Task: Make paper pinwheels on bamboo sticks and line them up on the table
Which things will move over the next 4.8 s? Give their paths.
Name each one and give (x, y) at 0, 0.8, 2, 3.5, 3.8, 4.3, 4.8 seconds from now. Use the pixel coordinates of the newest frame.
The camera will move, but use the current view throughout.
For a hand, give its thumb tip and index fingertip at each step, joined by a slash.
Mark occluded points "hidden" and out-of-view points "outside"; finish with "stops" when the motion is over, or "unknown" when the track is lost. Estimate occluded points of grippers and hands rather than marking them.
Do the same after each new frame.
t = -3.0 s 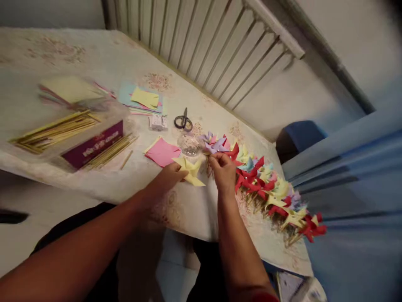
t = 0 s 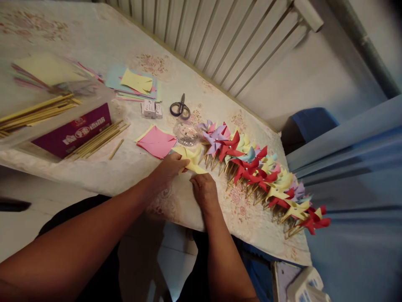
yellow paper pinwheel: (191, 159) (190, 159) (192, 160) (196, 163) stops
left hand: (191, 162)/(188, 163) (191, 161)/(186, 164) (190, 162)/(187, 165) (195, 167)/(190, 171) stops
right hand: (192, 179)/(191, 181) (197, 180)/(194, 182) (197, 180)/(194, 181) (200, 170)/(197, 173) stops

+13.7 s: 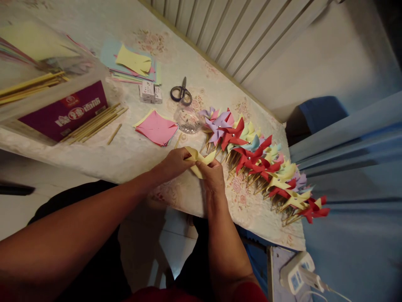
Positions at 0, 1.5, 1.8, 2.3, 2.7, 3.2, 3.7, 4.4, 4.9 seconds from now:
yellow paper pinwheel: (199, 160) (175, 134) (165, 130) (159, 124) (161, 134) (150, 182) (147, 207) (151, 281) (165, 272)
bamboo stick: (178, 140) (178, 140) (178, 140) (171, 151) (177, 154) (181, 150) (203, 217) outside outside
left hand: (195, 162)/(193, 164) (178, 134)/(176, 131) (170, 125)/(168, 125) (162, 122)/(161, 122) (165, 134)/(160, 132) (155, 182)/(154, 176) (153, 207)/(149, 200) outside/(160, 253) (176, 283)/(175, 257)
right hand: (196, 162)/(199, 158) (188, 165)/(184, 164) (171, 170)/(169, 159) (168, 170)/(168, 161) (172, 165)/(175, 166) (187, 165)/(184, 164) (201, 218)/(200, 202) outside/(230, 301) outside/(224, 297)

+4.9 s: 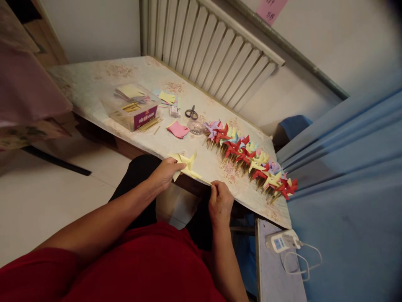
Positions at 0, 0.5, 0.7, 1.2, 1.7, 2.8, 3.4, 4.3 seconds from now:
yellow paper pinwheel: (185, 165) (184, 165) (185, 166) (184, 167) (186, 172) (185, 176) (188, 179) (188, 183)
bamboo stick: (202, 180) (201, 180) (201, 180) (201, 180) (210, 170) (221, 168) (216, 161) (195, 172)
left hand: (190, 166)/(189, 164) (188, 167)/(188, 165) (188, 167)/(187, 166) (188, 168)/(187, 166) (187, 175)/(188, 171) (184, 177)/(187, 175) (188, 180)/(190, 179) (190, 183)/(189, 183)
right hand: (214, 185)/(210, 186) (214, 185)/(209, 187) (215, 185)/(210, 186) (215, 185)/(210, 186) (230, 172)/(225, 174) (229, 169)/(228, 173) (212, 175)/(214, 175) (190, 182)/(194, 183)

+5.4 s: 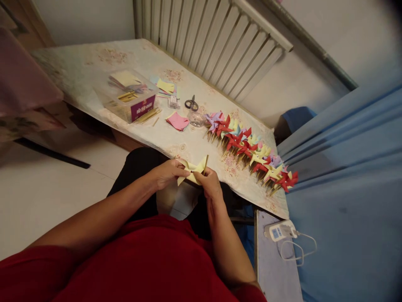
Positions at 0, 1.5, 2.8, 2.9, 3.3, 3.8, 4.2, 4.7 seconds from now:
bamboo stick: (206, 163) (207, 168) (206, 170) (206, 170) (205, 170) (207, 169) (223, 151) (209, 155)
right hand: (193, 171)/(194, 174) (214, 164)/(209, 166) (210, 168)/(203, 171) (209, 168)/(203, 172) (210, 167)/(204, 170) (219, 167)/(211, 168) (217, 167)/(221, 155) (220, 141)/(214, 146)

